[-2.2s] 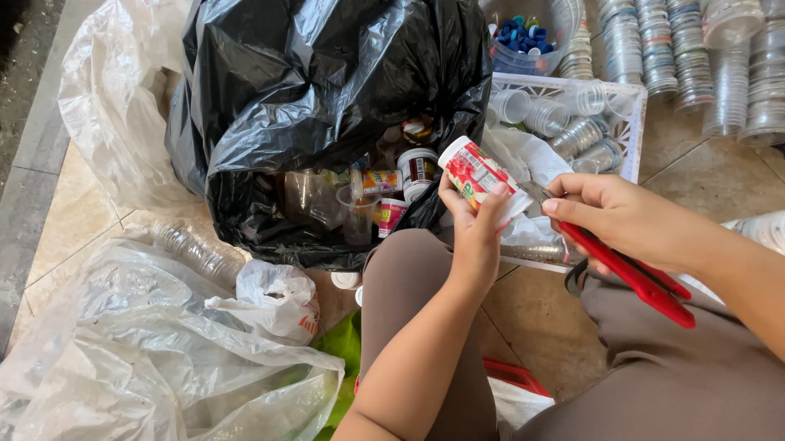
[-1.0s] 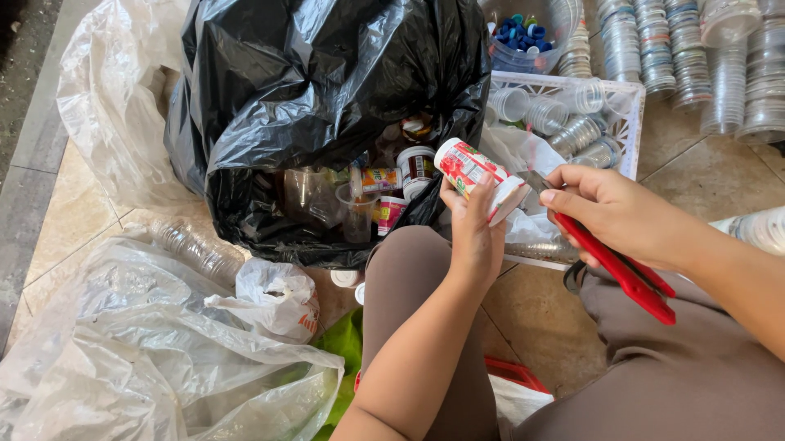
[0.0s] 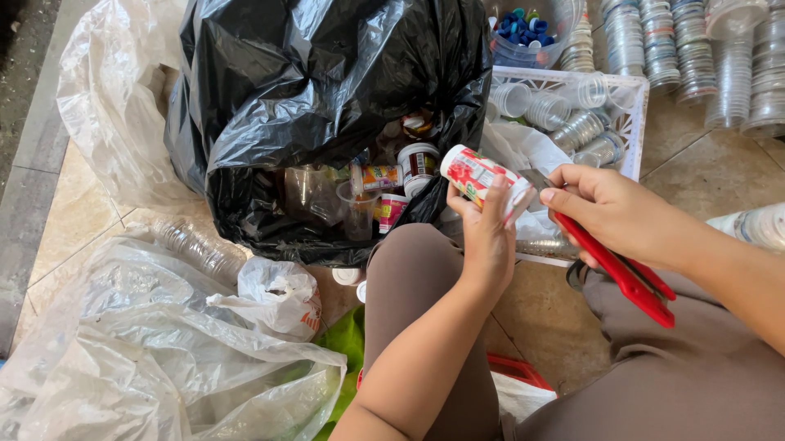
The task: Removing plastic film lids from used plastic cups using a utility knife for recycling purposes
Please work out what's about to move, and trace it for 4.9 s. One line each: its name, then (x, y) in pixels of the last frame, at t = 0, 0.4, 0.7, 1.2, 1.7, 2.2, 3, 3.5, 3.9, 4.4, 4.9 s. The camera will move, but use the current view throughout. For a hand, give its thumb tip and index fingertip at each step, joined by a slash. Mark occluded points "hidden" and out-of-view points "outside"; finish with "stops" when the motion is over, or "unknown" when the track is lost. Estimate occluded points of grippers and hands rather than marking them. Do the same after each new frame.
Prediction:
red and white printed plastic cup: (486, 183) (477, 179) (476, 178) (483, 175) (482, 169) (484, 167) (491, 163) (472, 166) (482, 171) (481, 174) (493, 171)
red utility knife: (601, 251) (606, 254) (603, 250) (603, 244) (610, 249) (608, 246) (607, 244) (609, 249) (607, 246) (606, 246) (615, 236)
left hand: (497, 187)/(462, 169) (487, 182)/(450, 172) (483, 180)/(448, 174) (481, 191)/(458, 154) (484, 179)/(448, 158) (494, 177)/(447, 159) (485, 179)/(490, 155) (474, 173)/(443, 151) (492, 175)/(453, 157) (496, 177)/(454, 165) (499, 185)/(449, 159)
right hand: (549, 197)/(550, 213) (550, 202)/(547, 219) (546, 207)/(543, 221) (553, 199)/(547, 211) (553, 195)/(551, 209) (553, 199)/(547, 210) (555, 193)/(552, 209) (551, 196)/(551, 211) (551, 197)/(544, 208) (550, 203)/(543, 219) (560, 181)/(555, 199)

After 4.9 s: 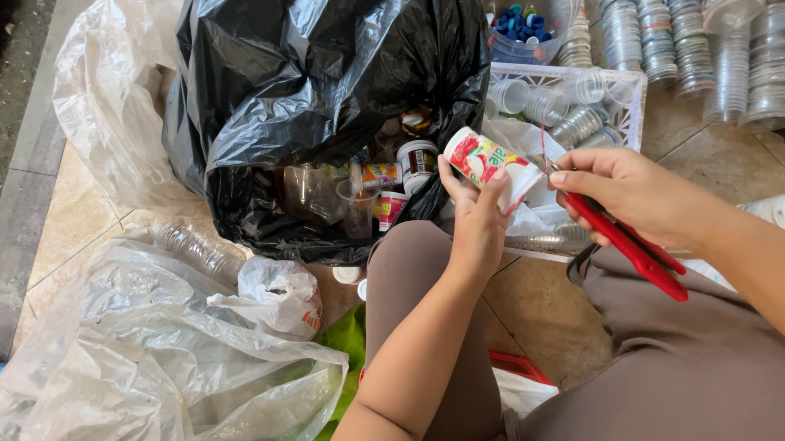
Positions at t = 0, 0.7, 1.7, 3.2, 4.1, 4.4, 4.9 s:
red and white printed plastic cup: (492, 168) (472, 162) (480, 172) (442, 176) (478, 180) (482, 184) (462, 188)
red utility knife: (614, 232) (602, 226) (594, 196) (593, 198) (571, 207) (564, 206) (561, 212)
left hand: (497, 182)/(447, 157) (467, 169)/(444, 149) (478, 172)/(456, 160) (414, 170)/(441, 154) (454, 173)/(489, 162) (455, 179)/(485, 167) (445, 188)/(453, 170)
right hand: (559, 177)/(554, 195) (551, 169)/(549, 183) (548, 202)/(552, 202) (546, 174)/(545, 163) (510, 212)/(542, 202) (508, 215)/(543, 205) (516, 214)/(547, 217)

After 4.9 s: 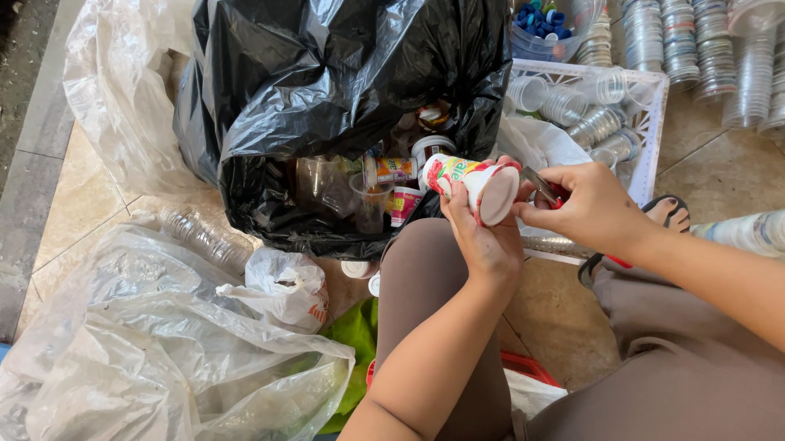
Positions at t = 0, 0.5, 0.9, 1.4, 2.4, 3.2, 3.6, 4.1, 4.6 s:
red and white printed plastic cup: (471, 185) (467, 182) (462, 178) (454, 180) (462, 175) (365, 280) (378, 291) (378, 303) (378, 303)
red utility knife: (570, 212) (578, 226) (582, 212) (600, 203) (598, 206) (665, 142) (652, 144) (604, 155) (598, 165)
orange printed plastic cup: (394, 169) (394, 169) (394, 169) (394, 169) (394, 169) (394, 169) (394, 169) (394, 169) (373, 167)
left hand: (453, 185)/(461, 167) (444, 183)/(475, 162) (439, 176)/(459, 157) (453, 183)/(467, 154) (455, 178)/(470, 147) (393, 269)/(368, 249) (412, 288)/(388, 263) (384, 182)/(371, 174) (362, 171)/(362, 165)
right hand: (525, 213)/(557, 217) (553, 197)/(537, 208) (538, 204)/(519, 197) (528, 215)/(529, 176) (528, 217)/(527, 184) (635, 128)/(617, 130) (618, 121)/(602, 124) (577, 172)/(578, 157) (576, 182)/(575, 168)

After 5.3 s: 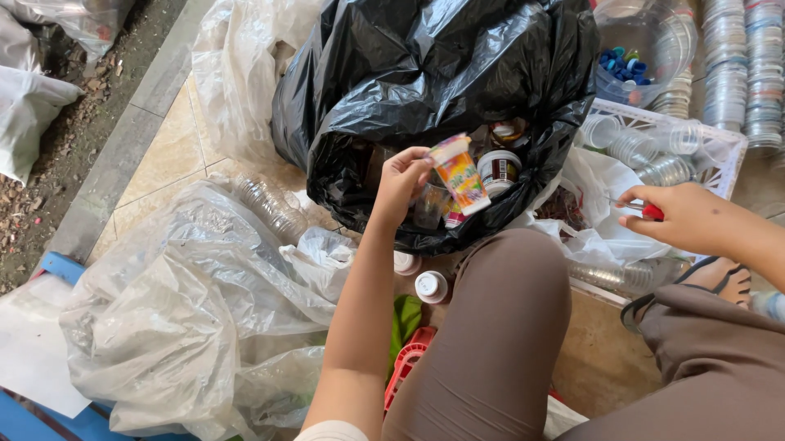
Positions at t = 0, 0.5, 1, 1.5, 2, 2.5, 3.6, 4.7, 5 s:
red utility knife: (650, 211) (597, 196) (613, 195) (718, 177) outside outside outside outside (777, 207)
orange printed plastic cup: (461, 176) (560, 194) (580, 201) (703, 128) outside outside outside (704, 210) (726, 228)
purple printed plastic cup: (449, 149) (538, 171) (473, 163) (551, 161) (748, 95) (628, 136) (506, 134) (434, 199) (434, 199)
left hand: (426, 162)/(432, 155) (509, 195)/(513, 187) (425, 164)/(430, 158) (508, 149)/(507, 129) (667, 96)/(659, 74) (562, 132)/(567, 127) (495, 143)/(473, 121) (675, 237)/(691, 158) (692, 259)/(709, 180)
right hand: (627, 221)/(625, 211) (546, 221)/(565, 175) (568, 224)/(591, 186) (684, 130)/(691, 126) outside outside outside (695, 214)/(716, 171) (718, 196)/(735, 195)

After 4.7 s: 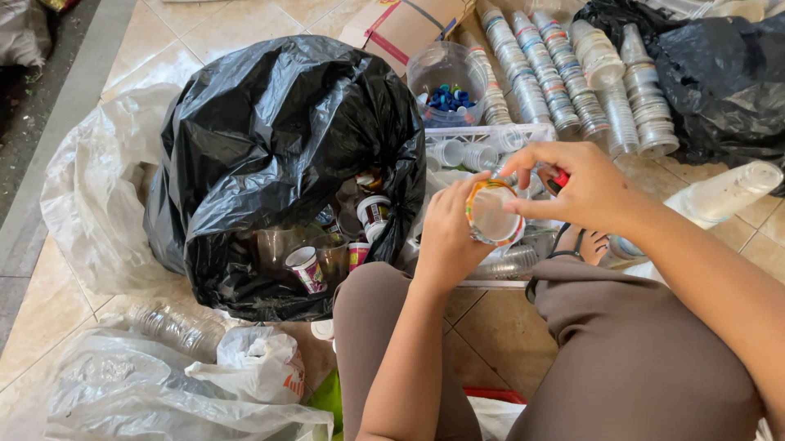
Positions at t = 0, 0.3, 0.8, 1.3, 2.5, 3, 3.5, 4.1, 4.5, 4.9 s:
red utility knife: (559, 179) (553, 189) (547, 193) (539, 189) (585, 169) (597, 170) (587, 174) (575, 183) (557, 168) (521, 196)
orange printed plastic cup: (493, 213) (514, 220) (509, 219) (517, 218) (500, 225) (504, 233) (517, 241) (511, 253) (492, 243) (490, 235)
left hand: (511, 231)/(487, 171) (529, 244)/(507, 182) (528, 248)/(510, 183) (534, 244)/(512, 186) (511, 248)/(495, 197) (511, 260)/(500, 205) (520, 275)/(514, 226) (508, 286)/(518, 248) (491, 279)/(500, 244) (496, 267)/(496, 241)
right hand: (510, 211)/(508, 175) (517, 193)/(526, 189) (513, 195)/(524, 191) (512, 195)/(526, 192) (522, 173)/(530, 155) (531, 178)/(534, 163) (523, 188)/(528, 175) (520, 201)/(516, 188) (544, 177)/(536, 161) (493, 217)/(501, 212)

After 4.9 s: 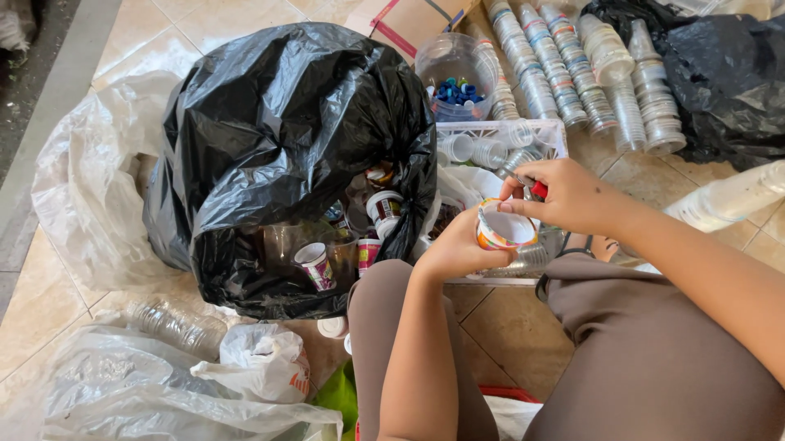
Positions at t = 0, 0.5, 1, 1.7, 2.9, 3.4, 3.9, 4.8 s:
red utility knife: (537, 189) (524, 159) (502, 170) (552, 181) (575, 229) (587, 229) (595, 226) (596, 226)
orange printed plastic cup: (504, 228) (478, 218) (438, 201) (467, 192) (496, 194) (510, 197) (518, 192) (517, 181)
left hand: (511, 260)/(510, 234) (489, 250)/(488, 218) (464, 195)/(445, 180) (496, 209)/(470, 157) (517, 213)/(505, 176) (531, 225)/(508, 168) (537, 217)/(509, 164) (541, 200)/(496, 152)
right hand: (508, 209)/(516, 205) (498, 162)/(500, 169) (491, 184)/(491, 173) (513, 203)/(505, 184) (565, 208)/(550, 203) (564, 205)/(554, 213) (573, 198)/(564, 212) (573, 192)/(572, 210)

